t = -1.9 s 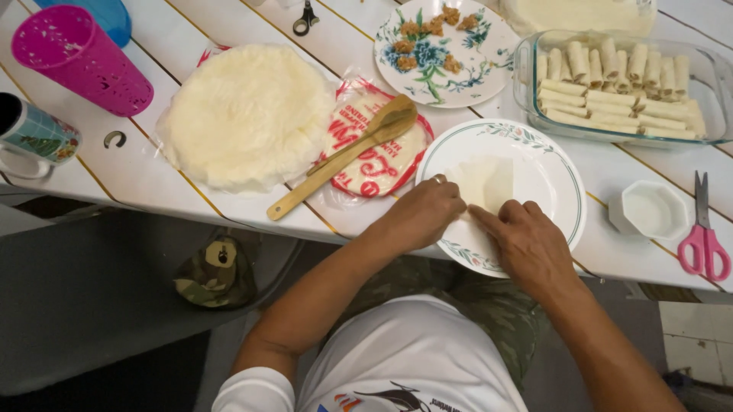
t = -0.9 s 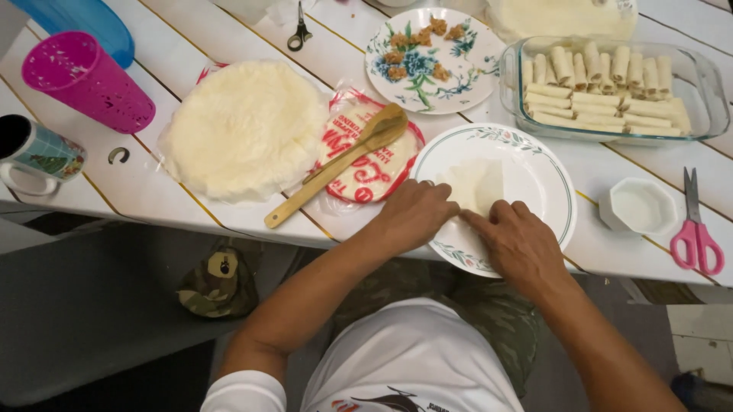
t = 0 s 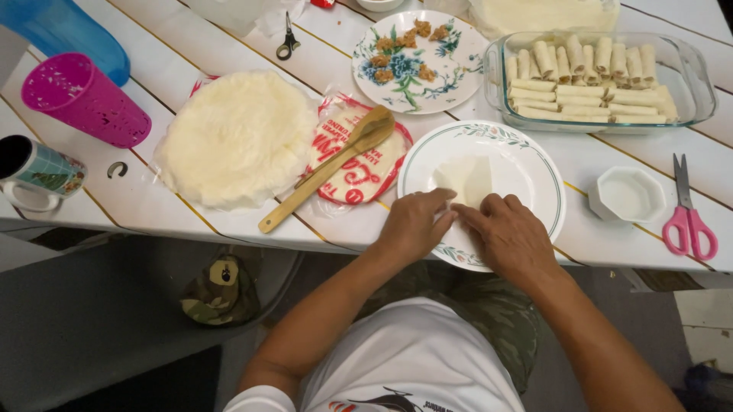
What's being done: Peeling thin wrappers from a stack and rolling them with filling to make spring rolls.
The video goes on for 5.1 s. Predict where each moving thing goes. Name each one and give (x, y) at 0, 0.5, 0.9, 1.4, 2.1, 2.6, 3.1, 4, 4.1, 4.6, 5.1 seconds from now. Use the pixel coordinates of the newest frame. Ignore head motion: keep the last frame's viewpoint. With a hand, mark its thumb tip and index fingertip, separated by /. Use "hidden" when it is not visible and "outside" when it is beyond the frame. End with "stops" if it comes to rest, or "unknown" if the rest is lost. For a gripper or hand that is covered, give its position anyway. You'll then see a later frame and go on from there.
left hand: (450, 214)/(453, 197) (456, 221)/(460, 207) (463, 229)/(471, 216) (470, 244)/(476, 228) (472, 255)/(472, 221) (453, 240)/(458, 212) (474, 239)/(475, 209) (479, 239)/(476, 211) (478, 237)/(476, 209) (477, 237)/(475, 206) (476, 237)/(475, 202)
right hand: (471, 227)/(459, 213) (475, 233)/(479, 191) (475, 178)/(475, 200) (470, 190)/(478, 194) (470, 194)/(479, 195) (473, 192)/(481, 193) (472, 191)/(477, 193) (480, 188)/(482, 178) (477, 183)/(482, 175) (492, 172)/(492, 157) (497, 169)/(493, 157)

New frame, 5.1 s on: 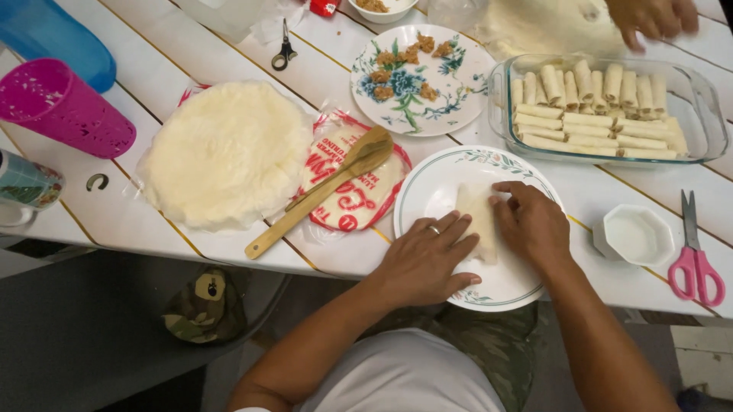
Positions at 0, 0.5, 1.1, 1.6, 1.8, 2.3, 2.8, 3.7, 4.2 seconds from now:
left hand: (478, 278)/(477, 238) (478, 280)/(479, 236) (475, 285)/(478, 238) (474, 286)/(476, 239) (476, 290)/(475, 237) (479, 291)/(475, 237) (477, 296)/(476, 236) stops
right hand: (501, 201)/(497, 188) (477, 202)/(493, 188) (475, 186)/(497, 185) (504, 229)/(490, 220) (504, 231)/(489, 218) (490, 225)/(492, 206) (499, 238)/(492, 217) (502, 249)/(496, 222) (500, 240)/(499, 215)

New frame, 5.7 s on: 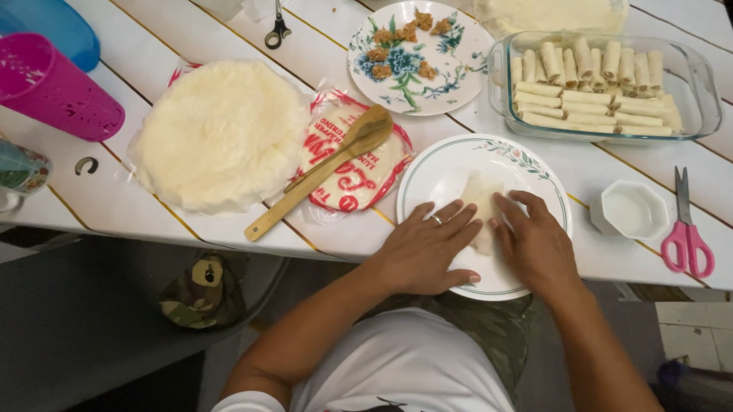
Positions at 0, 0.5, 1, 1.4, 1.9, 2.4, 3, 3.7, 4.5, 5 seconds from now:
right hand: (495, 222)/(497, 201) (479, 227)/(475, 203) (475, 216)/(469, 190) (511, 223)/(517, 189) (601, 235)/(618, 212) (604, 242)/(614, 202) (467, 213)/(463, 183) (468, 218)/(464, 184) (504, 231)/(500, 196) (475, 241)/(474, 201)

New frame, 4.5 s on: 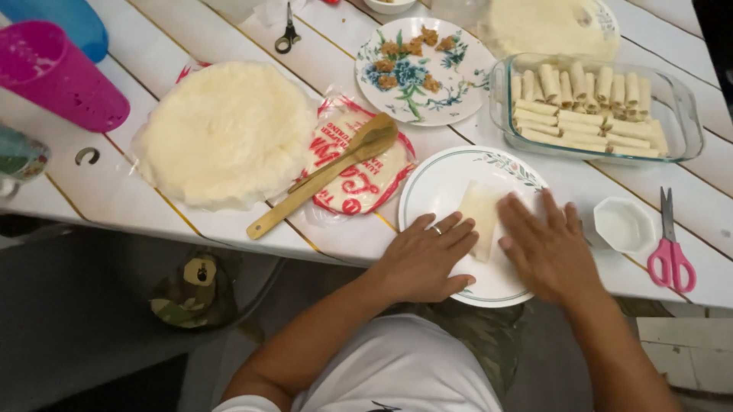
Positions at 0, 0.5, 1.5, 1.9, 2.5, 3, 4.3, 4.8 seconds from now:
right hand: (503, 240)/(499, 207) (475, 249)/(474, 210) (590, 249)/(615, 229) (561, 266)/(583, 225) (464, 247)/(464, 210) (469, 227)/(457, 194) (482, 260)/(484, 215) (470, 247)/(462, 209)

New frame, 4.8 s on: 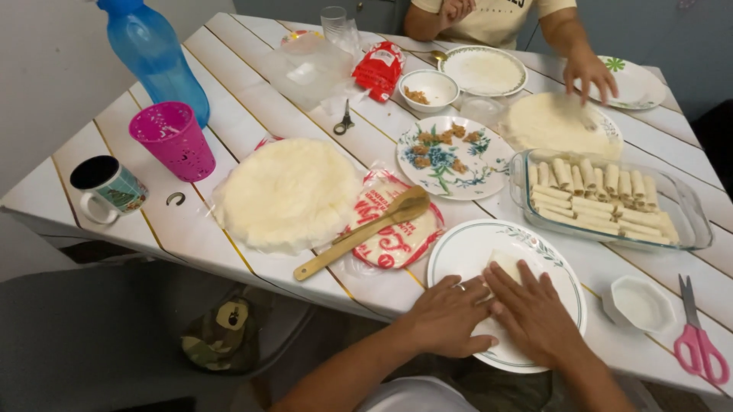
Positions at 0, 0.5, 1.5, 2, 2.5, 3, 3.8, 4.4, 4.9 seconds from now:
right hand: (494, 306)/(486, 272) (522, 300)/(514, 266) (489, 303)/(482, 274) (507, 277)/(501, 254) (514, 324)/(510, 291) (496, 328)/(504, 307) (506, 317)/(502, 319) (494, 320)/(503, 306) (499, 326)/(517, 314)

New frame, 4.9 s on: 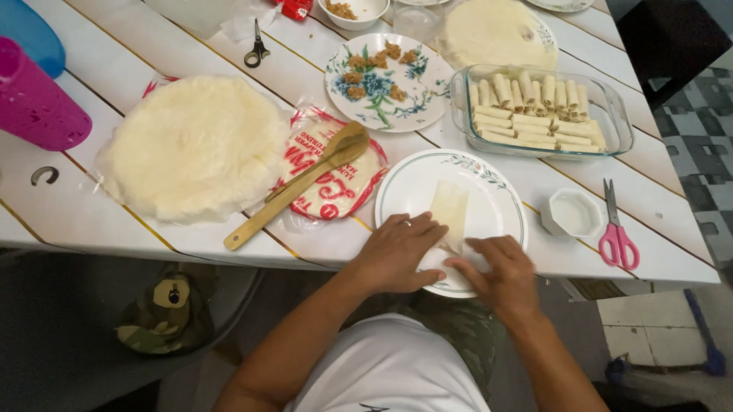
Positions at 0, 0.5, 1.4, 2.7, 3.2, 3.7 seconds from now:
left hand: (442, 279)/(443, 233) (440, 282)/(444, 229) (437, 280)/(445, 224) (431, 278)/(435, 222) (430, 268)/(439, 231) (430, 258)/(437, 238)
right hand: (450, 258)/(467, 243) (539, 249)/(565, 222) (546, 243)/(549, 239) (430, 242)/(426, 242) (446, 255)/(449, 240) (449, 257)/(450, 243)

